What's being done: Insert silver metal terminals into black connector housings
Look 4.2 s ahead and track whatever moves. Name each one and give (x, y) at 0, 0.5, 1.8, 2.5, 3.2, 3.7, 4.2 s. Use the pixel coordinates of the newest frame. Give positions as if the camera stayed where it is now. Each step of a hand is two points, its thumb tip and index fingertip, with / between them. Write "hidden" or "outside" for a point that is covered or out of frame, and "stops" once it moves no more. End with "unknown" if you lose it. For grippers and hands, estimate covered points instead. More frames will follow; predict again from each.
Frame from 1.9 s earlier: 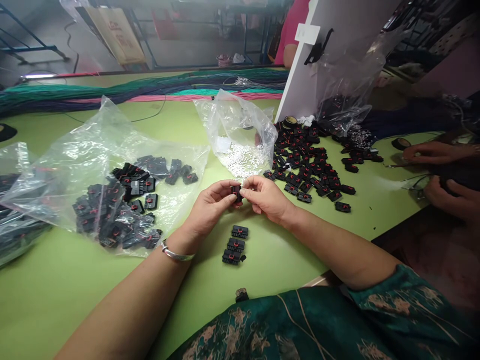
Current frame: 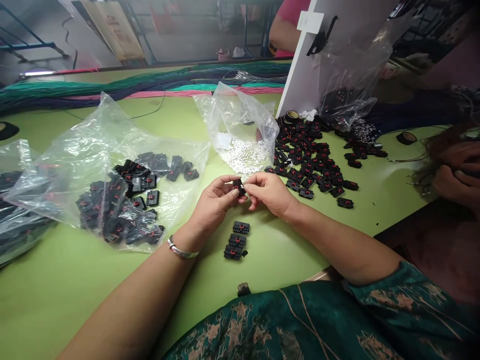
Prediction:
black connector housing: (152, 197) (152, 197) (152, 197) (152, 197) (159, 195) (201, 188) (233, 188)
left hand: (241, 191)/(238, 180) (246, 191)/(242, 182) (246, 193)/(242, 183) (252, 197)/(246, 181) (158, 204)/(154, 199) (211, 189)/(209, 184) (236, 186)/(240, 180)
right hand: (242, 187)/(245, 190) (245, 191)/(250, 193) (244, 191)/(248, 191) (242, 190)/(249, 193) (271, 173)/(268, 177) (238, 190)/(238, 192) (243, 184)/(241, 186)

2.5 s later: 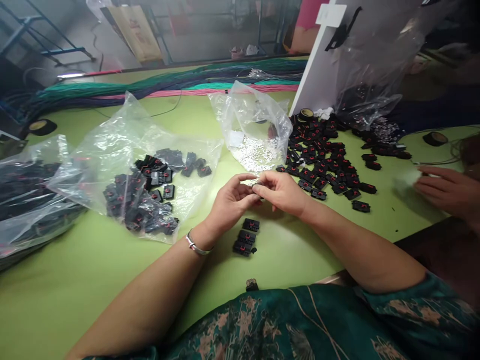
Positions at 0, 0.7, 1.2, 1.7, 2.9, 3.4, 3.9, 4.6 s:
black connector housing: (169, 191) (174, 188) (215, 183) (245, 185) (249, 188) (237, 175) (238, 178) (248, 184)
left hand: (264, 194)/(257, 178) (173, 197)/(170, 192) (225, 185)/(222, 179) (248, 183)/(252, 178) (254, 189)/(257, 181) (239, 174)/(238, 166) (240, 175)/(240, 168) (249, 184)/(251, 176)
right hand: (253, 187)/(260, 191) (282, 172)/(279, 176) (248, 187)/(248, 189) (254, 181)/(252, 183) (249, 188)/(258, 183) (268, 170)/(269, 175) (263, 177)/(260, 179) (257, 180)/(254, 185)

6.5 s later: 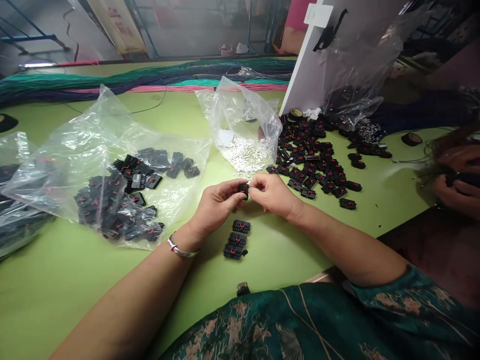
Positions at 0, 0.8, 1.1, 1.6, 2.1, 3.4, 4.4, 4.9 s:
left hand: (249, 194)/(249, 183) (247, 191)/(245, 182) (246, 192)/(244, 182) (249, 194)/(247, 184) (244, 190)/(244, 180) (252, 191)/(246, 181) (183, 178)/(192, 172) (179, 175)/(182, 172)
right hand: (248, 192)/(252, 194) (247, 190)/(250, 194) (248, 189)/(252, 195) (247, 191)/(252, 192) (245, 188)/(250, 191) (243, 184)/(251, 191) (257, 178)/(253, 182) (250, 179)/(248, 180)

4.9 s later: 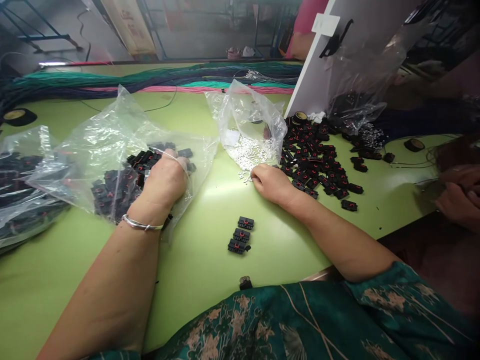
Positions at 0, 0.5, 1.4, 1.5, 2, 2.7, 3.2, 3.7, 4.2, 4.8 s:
black connector housing: hidden (182, 185) (234, 178) (231, 177) (232, 176) (233, 176) (232, 175) (231, 175) (242, 180) (247, 184)
left hand: (187, 171)/(189, 169) (178, 186)/(192, 183) (235, 172)/(233, 172) (231, 168)/(230, 173) (238, 183)/(235, 167) (239, 181)/(236, 166) (237, 180)/(234, 165) (237, 180)/(234, 165) (244, 186)/(245, 170) (249, 189)/(250, 172)
right hand: (255, 178)/(252, 179) (257, 179)/(254, 182) (253, 182)/(251, 184) (252, 182)/(251, 185) (252, 182)/(250, 184) (251, 181)/(249, 181) (258, 188)/(256, 191) (253, 188)/(252, 189) (254, 179)/(253, 183) (250, 178)/(249, 186)

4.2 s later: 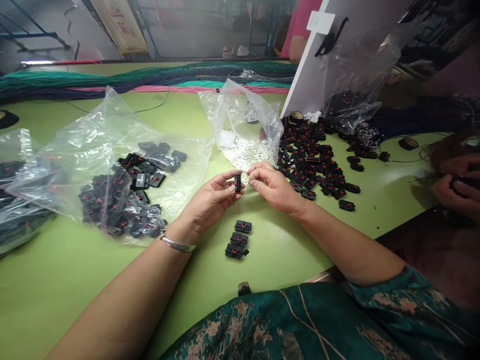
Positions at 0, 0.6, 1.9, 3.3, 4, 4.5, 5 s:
black connector housing: (238, 183) (243, 187) (226, 173) (231, 179) (245, 188) (242, 187) (236, 181)
left hand: (240, 189)/(241, 172) (245, 192)/(247, 175) (231, 176)/(227, 163) (236, 181)/(234, 170) (247, 191)/(249, 178) (244, 188)/(243, 177) (239, 183)/(237, 170)
right hand: (250, 181)/(250, 185) (246, 181)/(246, 189) (240, 185)/(239, 186) (258, 184)/(254, 187) (251, 184)/(249, 188) (250, 186)/(245, 186) (252, 188)/(238, 175)

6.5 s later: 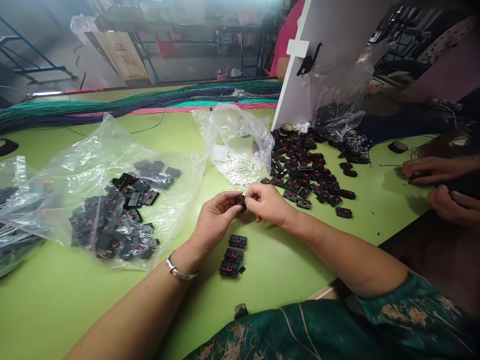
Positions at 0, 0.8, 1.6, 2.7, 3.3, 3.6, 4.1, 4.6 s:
black connector housing: hidden hidden hidden hidden hidden (153, 197) (228, 195) (236, 201)
left hand: (246, 205)/(242, 195) (244, 203)/(240, 193) (246, 206)/(243, 194) (244, 205)/(242, 189) (165, 206)/(155, 206) (147, 209)/(151, 204) (233, 201)/(235, 185) (238, 205)/(241, 192)
right hand: (245, 202)/(248, 203) (245, 200)/(247, 203) (246, 202)/(249, 204) (243, 196)/(251, 200) (277, 171)/(274, 171) (251, 192)/(247, 197) (247, 194)/(245, 196) (243, 199)/(242, 202)

